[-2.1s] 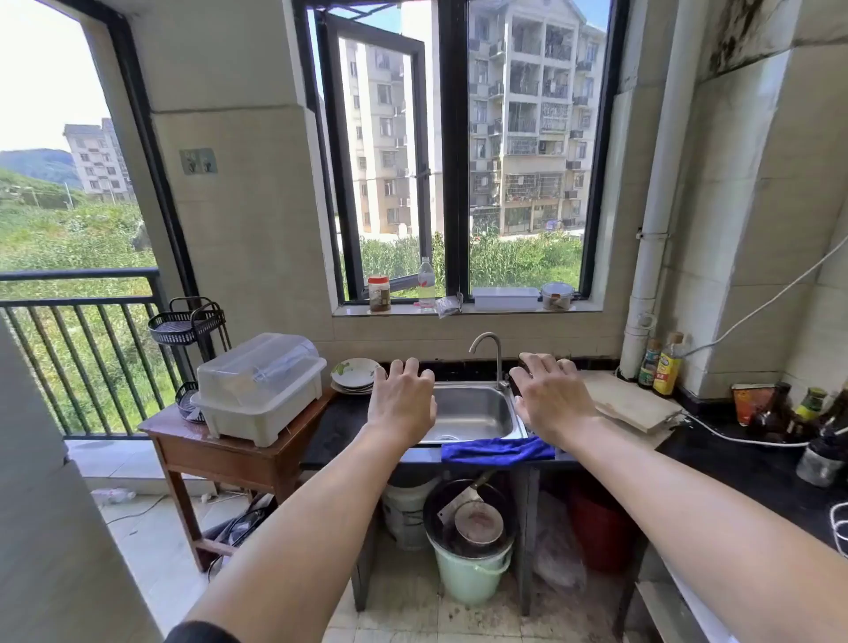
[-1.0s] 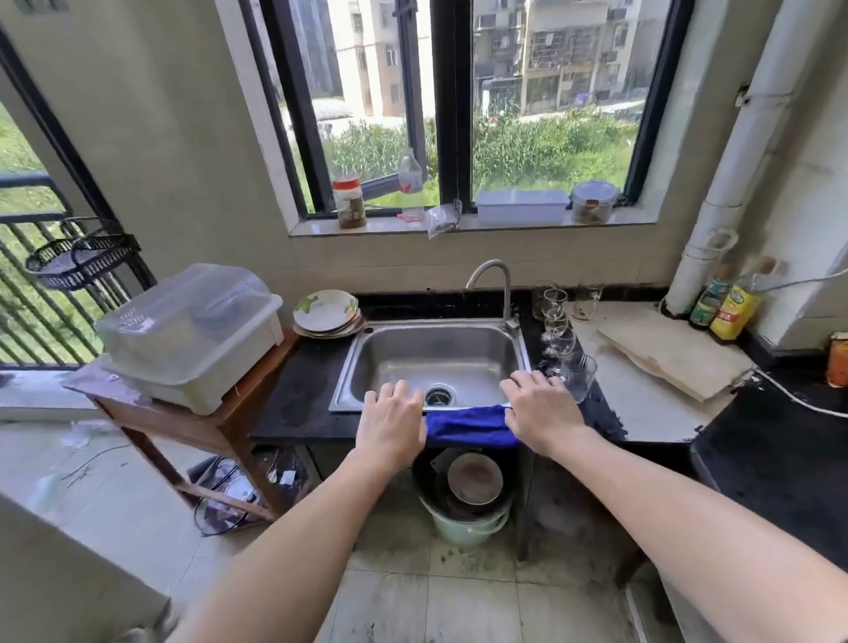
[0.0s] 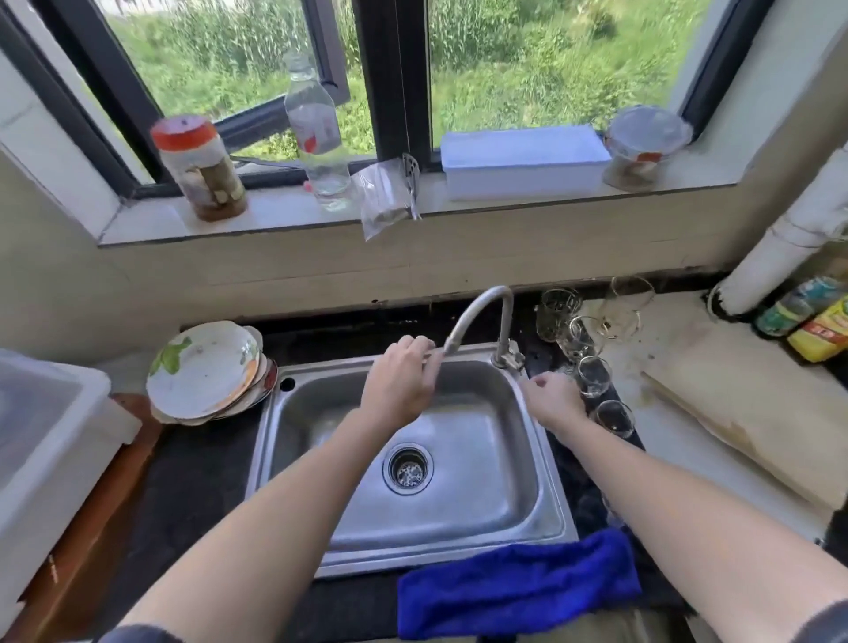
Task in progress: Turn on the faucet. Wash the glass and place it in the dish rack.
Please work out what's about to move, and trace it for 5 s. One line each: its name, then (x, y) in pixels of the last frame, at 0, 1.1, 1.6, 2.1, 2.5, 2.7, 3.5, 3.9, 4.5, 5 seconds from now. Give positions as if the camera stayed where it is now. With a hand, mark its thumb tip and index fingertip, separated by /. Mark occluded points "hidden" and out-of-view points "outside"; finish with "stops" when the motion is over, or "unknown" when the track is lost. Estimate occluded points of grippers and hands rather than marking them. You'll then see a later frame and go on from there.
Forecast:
ribbed clear glass mug: (655, 495) (655, 495) (655, 495) (634, 483) (564, 462) (493, 435) (445, 419) (472, 402) (458, 368) (437, 350)
left hand: (438, 352)/(433, 353) (448, 335)/(453, 347) (457, 421)/(458, 420) (496, 492)/(495, 490) (467, 501)/(466, 501) (435, 474)/(433, 472) (415, 403)/(417, 408) (441, 398)/(449, 397) (421, 384)/(434, 376) (421, 375)/(412, 357)
right hand: (518, 383)/(527, 399) (516, 363)/(515, 378) (581, 421)/(582, 422) (619, 501)/(650, 450) (549, 461)/(572, 417) (475, 425)/(509, 398) (464, 391)/(465, 398) (474, 368)/(486, 375) (466, 343)/(473, 355) (461, 354)/(463, 364)

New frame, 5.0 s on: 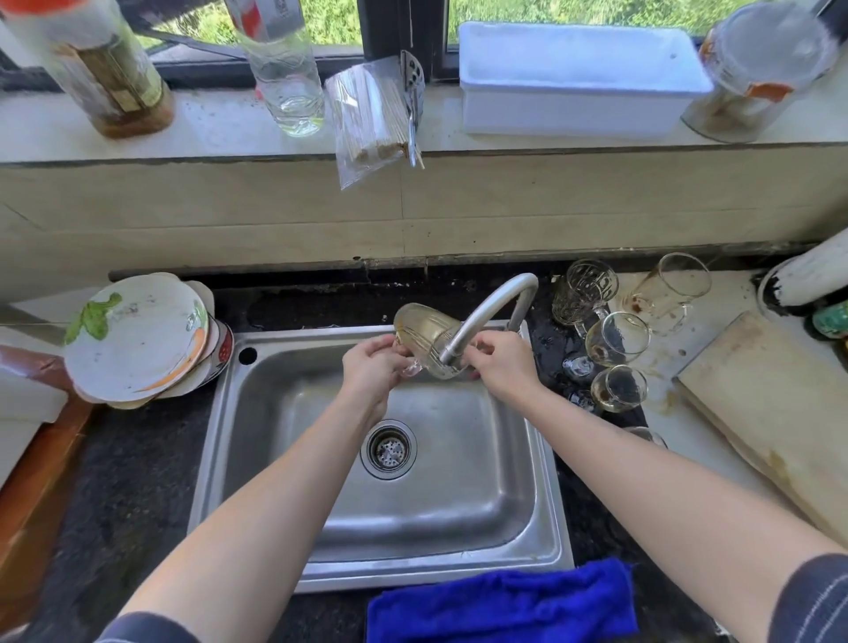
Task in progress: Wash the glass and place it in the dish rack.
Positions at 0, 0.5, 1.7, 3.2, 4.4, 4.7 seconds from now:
ribbed clear glass mug: (431, 339) (405, 376) (434, 357) (442, 372) (433, 352) (437, 355)
left hand: (409, 373)/(399, 345) (385, 362)/(378, 366) (400, 348)/(403, 352) (395, 351)/(409, 371) (427, 322)/(424, 336) (411, 331)/(431, 353)
right hand: (461, 349)/(462, 363) (431, 384)/(431, 399) (463, 348)/(460, 361) (467, 348)/(468, 369) (457, 389)/(422, 362) (439, 377)/(426, 361)

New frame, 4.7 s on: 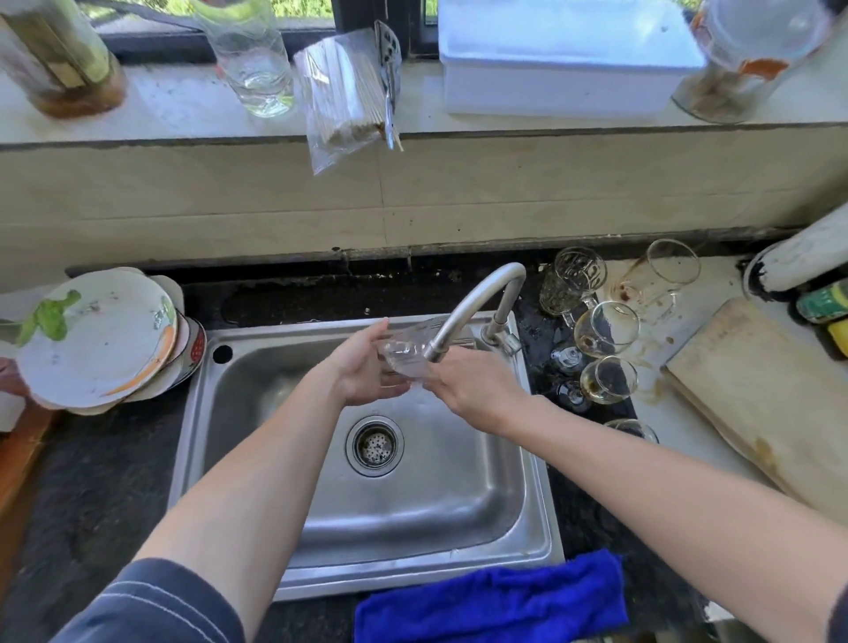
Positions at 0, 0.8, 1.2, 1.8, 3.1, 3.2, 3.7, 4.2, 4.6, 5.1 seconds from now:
ribbed clear glass mug: (421, 350) (415, 354) (404, 360) (404, 362) (395, 378) (399, 380) (401, 375) (408, 390) (410, 382) (436, 390)
left hand: (395, 325)/(416, 347) (401, 335)/(412, 330) (390, 334)/(401, 342) (389, 334)/(413, 347) (392, 341)/(399, 356) (393, 346)/(402, 360) (389, 340)/(402, 355) (402, 369)/(407, 380) (388, 353)/(412, 374) (421, 356)/(416, 342)
right hand: (424, 373)/(411, 356) (439, 390)/(405, 361) (442, 398)/(414, 379) (444, 415)/(417, 394) (446, 400)/(411, 397) (445, 400)/(418, 395) (411, 414)/(406, 395) (412, 414)/(420, 402) (429, 384)/(434, 388) (468, 389)/(452, 372)

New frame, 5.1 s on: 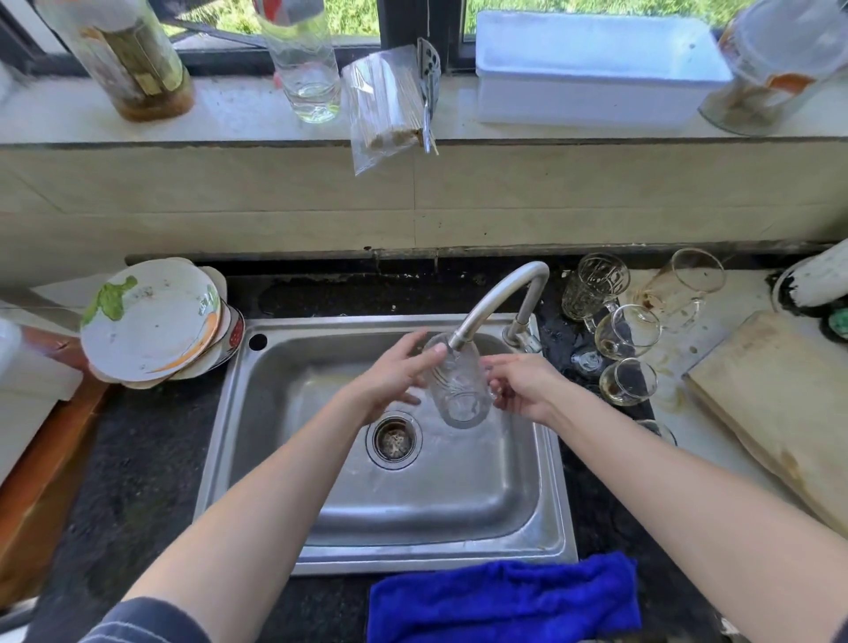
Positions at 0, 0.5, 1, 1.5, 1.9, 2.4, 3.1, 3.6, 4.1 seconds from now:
ribbed clear glass mug: (457, 382) (472, 372) (475, 358) (472, 366) (471, 368) (465, 378) (458, 372) (453, 377) (449, 368)
left hand: (445, 348)/(440, 336) (441, 341)/(446, 362) (447, 357)/(434, 360) (440, 358)/(435, 365) (435, 366)/(435, 367) (446, 390)/(443, 374) (432, 363)/(438, 383) (426, 369)/(423, 388) (426, 360)/(431, 382)
right hand: (488, 383)/(473, 366) (470, 353)/(470, 348) (456, 360)/(491, 311) (479, 322)/(498, 305) (482, 317)/(498, 301) (461, 331)/(475, 325) (476, 322)/(482, 324) (465, 328)/(458, 344) (457, 330)/(465, 324)

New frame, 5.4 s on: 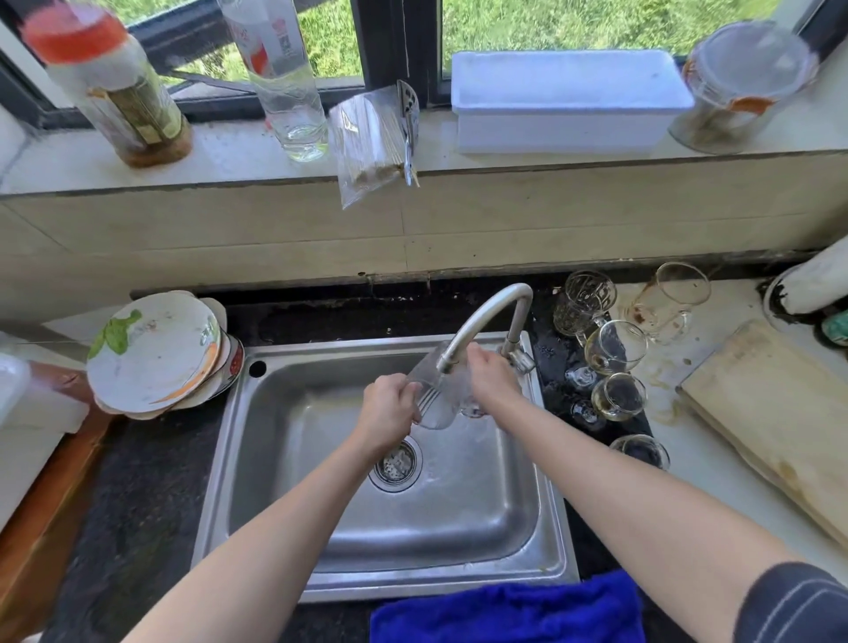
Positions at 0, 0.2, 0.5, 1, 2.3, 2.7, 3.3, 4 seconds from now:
ribbed clear glass mug: (441, 386) (423, 370) (416, 362) (427, 382) (433, 394) (451, 401) (445, 398) (519, 443)
left hand: (409, 384)/(412, 405) (400, 378)/(409, 399) (399, 380)/(412, 385) (407, 399)/(421, 405) (396, 411)/(410, 411) (426, 392)/(436, 380) (401, 394)/(407, 381) (471, 396)/(458, 420)
right hand: (472, 339)/(466, 353) (451, 367)/(444, 371) (447, 373)/(445, 380) (462, 368)/(452, 375) (452, 394)/(451, 380) (434, 374)/(442, 352) (426, 413)/(442, 401) (515, 441)/(539, 466)

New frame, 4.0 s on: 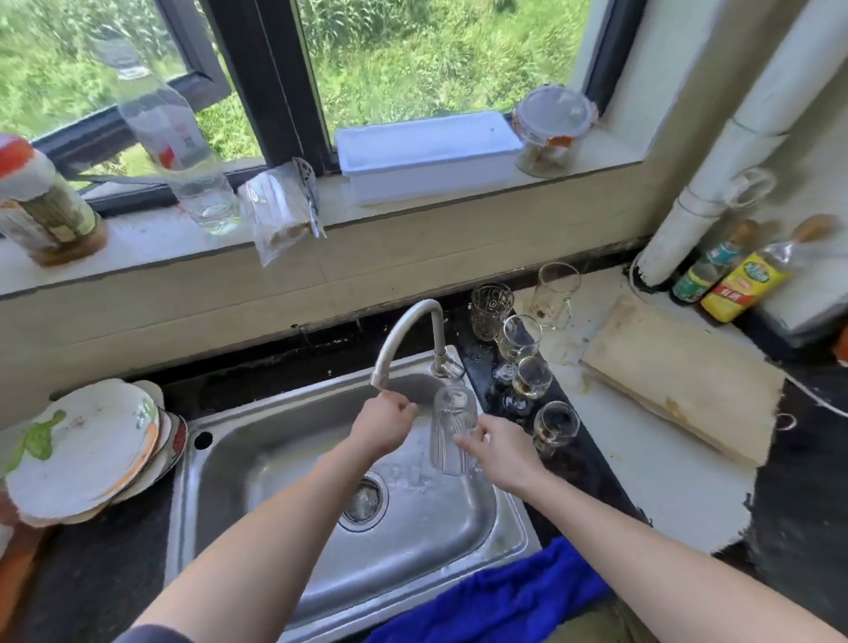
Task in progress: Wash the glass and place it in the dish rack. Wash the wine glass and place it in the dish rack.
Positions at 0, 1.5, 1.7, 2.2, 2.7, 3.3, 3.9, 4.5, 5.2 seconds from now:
left hand: (411, 405)/(402, 427) outside unknown

